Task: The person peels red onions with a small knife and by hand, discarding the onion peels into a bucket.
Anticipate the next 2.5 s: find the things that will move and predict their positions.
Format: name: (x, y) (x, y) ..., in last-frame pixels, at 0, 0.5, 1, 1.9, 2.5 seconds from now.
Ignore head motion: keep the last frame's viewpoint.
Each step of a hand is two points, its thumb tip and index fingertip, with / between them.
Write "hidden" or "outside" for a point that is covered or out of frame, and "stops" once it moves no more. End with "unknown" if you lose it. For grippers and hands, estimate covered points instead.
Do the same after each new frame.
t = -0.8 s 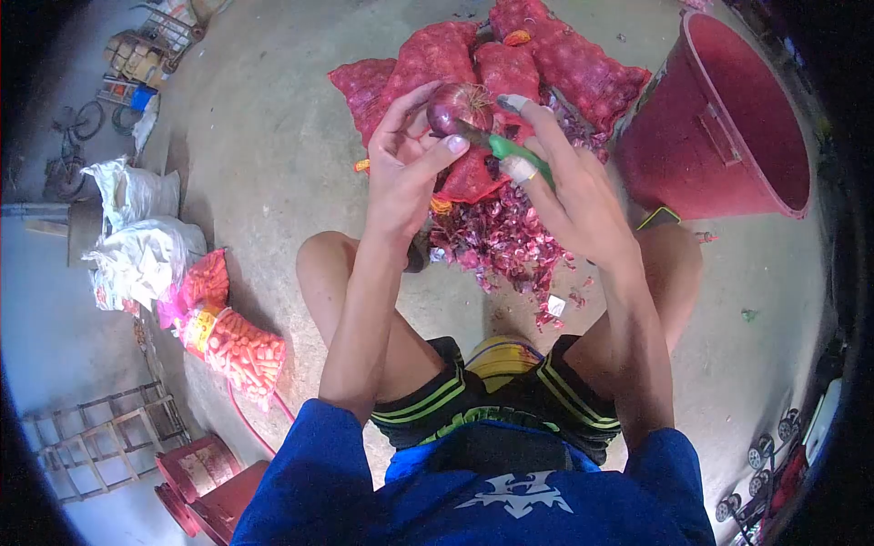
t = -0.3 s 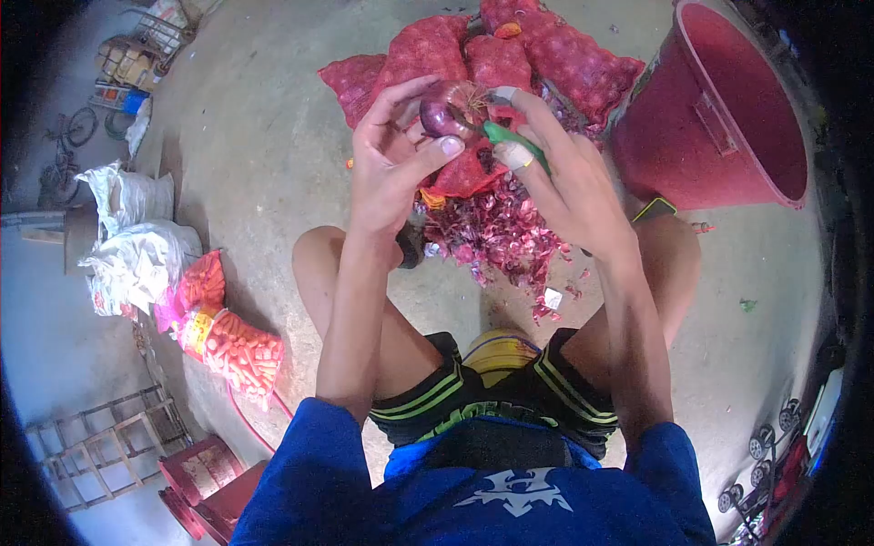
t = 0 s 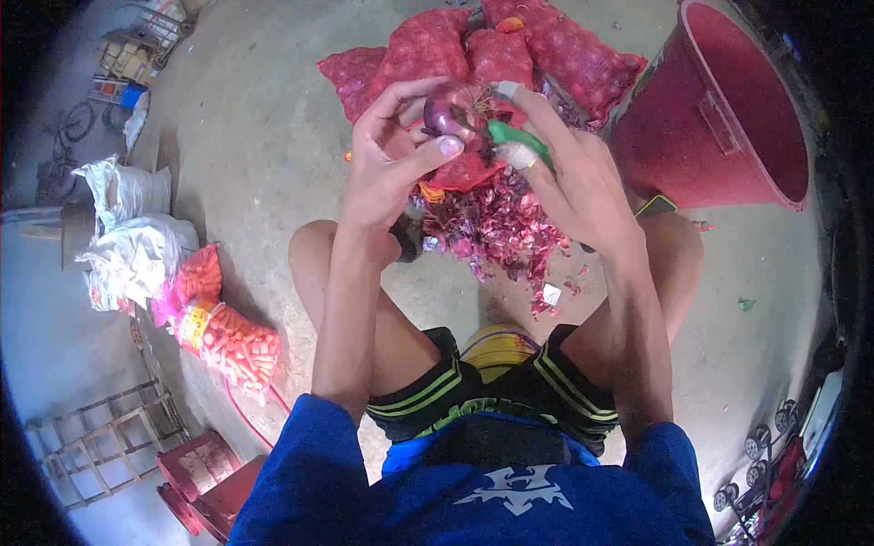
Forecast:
red onion: (456, 113) (463, 113) (447, 106) (435, 81) (450, 105)
small green-handled knife: (511, 136) (508, 117) (549, 126) (570, 112) (508, 134)
onion root end with peel: (478, 104) (480, 88) (509, 66) hidden hidden
left hand: (461, 147)/(441, 79) (472, 140)/(439, 76) (415, 130)/(449, 64) (449, 111)/(411, 46) (458, 131)/(447, 72)
right hand: (511, 151)/(509, 87) (514, 135)/(496, 76) (561, 101)/(521, 75) (581, 94)/(558, 80) (518, 160)/(497, 94)

